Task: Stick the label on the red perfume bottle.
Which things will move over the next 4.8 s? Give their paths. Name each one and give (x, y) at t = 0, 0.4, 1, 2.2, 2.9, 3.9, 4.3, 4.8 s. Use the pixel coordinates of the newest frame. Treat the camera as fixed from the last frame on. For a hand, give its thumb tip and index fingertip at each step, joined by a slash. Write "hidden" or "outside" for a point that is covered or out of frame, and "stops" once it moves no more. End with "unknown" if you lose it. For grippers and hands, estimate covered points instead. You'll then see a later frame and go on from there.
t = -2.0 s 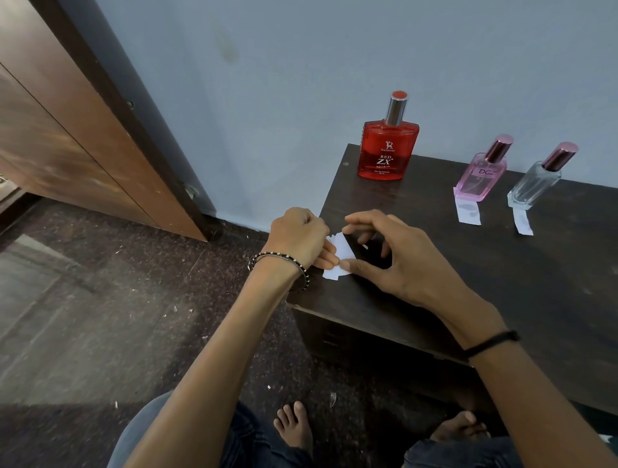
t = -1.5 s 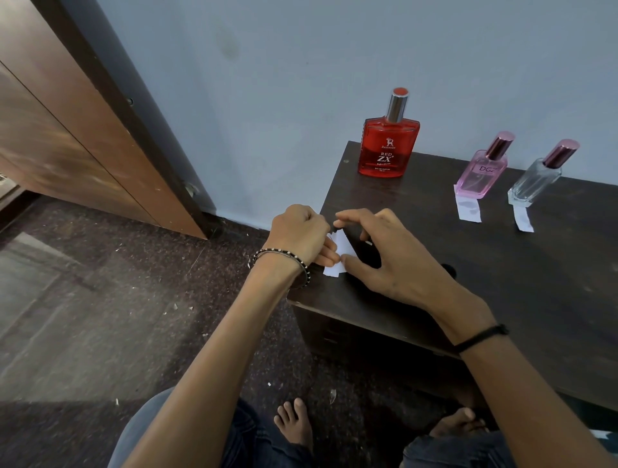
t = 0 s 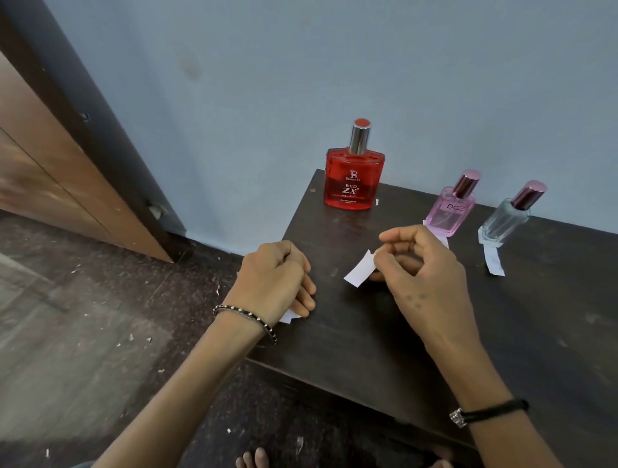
red perfume bottle: (352, 179) (352, 179) (352, 179) (429, 306) (448, 295) (453, 318) (497, 306) (490, 315)
silver bottle cap with red top: (359, 136) (359, 136) (359, 136) (419, 228) (434, 226) (380, 209) (405, 223) (411, 229)
short white paper label: (360, 269) (345, 269) (324, 251) hidden hidden (377, 234) (408, 246) (416, 249)
left hand: (288, 264)/(306, 276) (345, 239)/(350, 259) (323, 231)/(332, 226) (418, 198)/(413, 239) (450, 209)/(451, 237) (394, 192)/(396, 215) (416, 207)/(417, 225) (422, 212)/(424, 231)
right hand: (378, 251)/(383, 239) (359, 251)/(368, 233) (357, 213)/(388, 188) (413, 287)/(412, 249) (431, 284)/(448, 268) (433, 303)/(442, 288) (505, 286)/(461, 241) (492, 286)/(453, 241)

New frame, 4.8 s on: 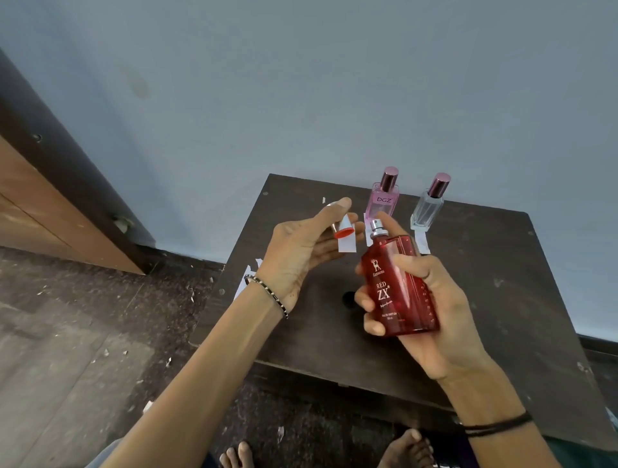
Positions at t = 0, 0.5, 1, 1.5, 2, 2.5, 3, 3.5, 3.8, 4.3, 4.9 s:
red perfume bottle: (400, 286) (373, 287) (371, 285) (369, 284) (405, 287) (395, 291) (383, 295) (365, 301) (353, 294) (351, 274) (356, 276)
short white paper label: (347, 237) (356, 245) (355, 249) (353, 248) (353, 232) (344, 229) (342, 231) (338, 231) hidden hidden hidden
left hand: (346, 206)/(354, 222) (354, 209)/(362, 226) (346, 209)/(356, 228) (345, 210)/(355, 228) (339, 205)/(348, 220) (333, 201)/(344, 212) (335, 202)/(346, 215) (332, 202)/(345, 219) (340, 206)/(351, 224) (339, 205)/(344, 224) (348, 215)/(351, 237)
right hand: (392, 261)/(372, 228) (339, 301)/(367, 230) (337, 296)/(367, 234) (337, 296)/(368, 233) (378, 281)/(400, 240) (405, 252)/(354, 247) (376, 255)/(344, 255) (352, 276)/(334, 270) (348, 283)/(330, 273) (357, 278)/(346, 261) (366, 277)/(357, 262)

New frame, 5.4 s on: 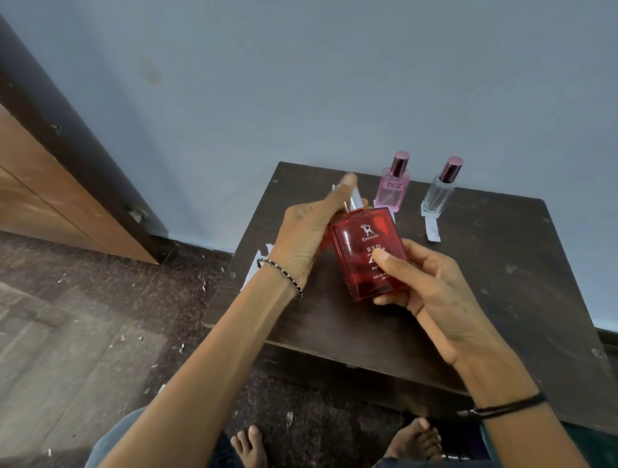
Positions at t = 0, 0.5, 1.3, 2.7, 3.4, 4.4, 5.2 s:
red perfume bottle: (370, 254) (427, 261) (542, 218) (523, 195) (515, 197) stops
silver bottle cap with red top: (351, 197) (425, 200) (580, 156) (560, 152) (550, 157) stops
short white paper label: hidden (366, 239) (461, 253) (495, 231) (494, 232) stops
left hand: (354, 179)/(357, 215) (362, 233)/(376, 225) (456, 254)/(461, 243) (495, 224)/(467, 205) (493, 235)/(485, 229) (493, 247)/(488, 223) (338, 264)/(342, 238)
right hand: (377, 254)/(370, 239) (429, 258)/(423, 242) (534, 212)/(545, 196) (516, 202)/(526, 176) (508, 221)/(522, 193) (525, 233)/(558, 214) (346, 266)/(357, 250)

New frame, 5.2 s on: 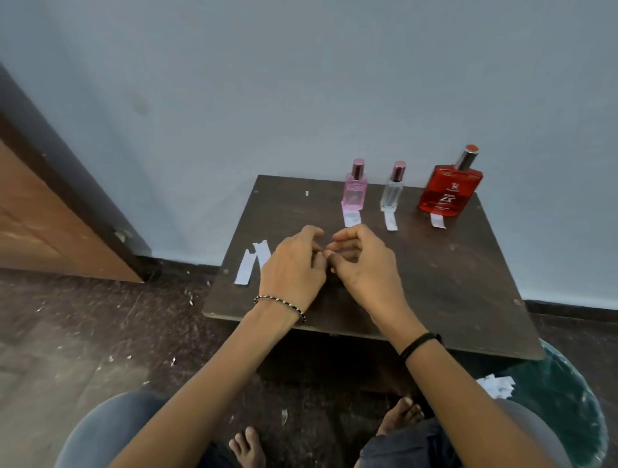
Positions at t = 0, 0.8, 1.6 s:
long white paper strip: (245, 267) (233, 264) (256, 259)
left hand: (320, 251)/(322, 231) (233, 259)/(224, 255) (247, 248)/(240, 246)
right hand: (326, 253)/(335, 239) (269, 262)/(269, 248) (276, 252)/(271, 247)

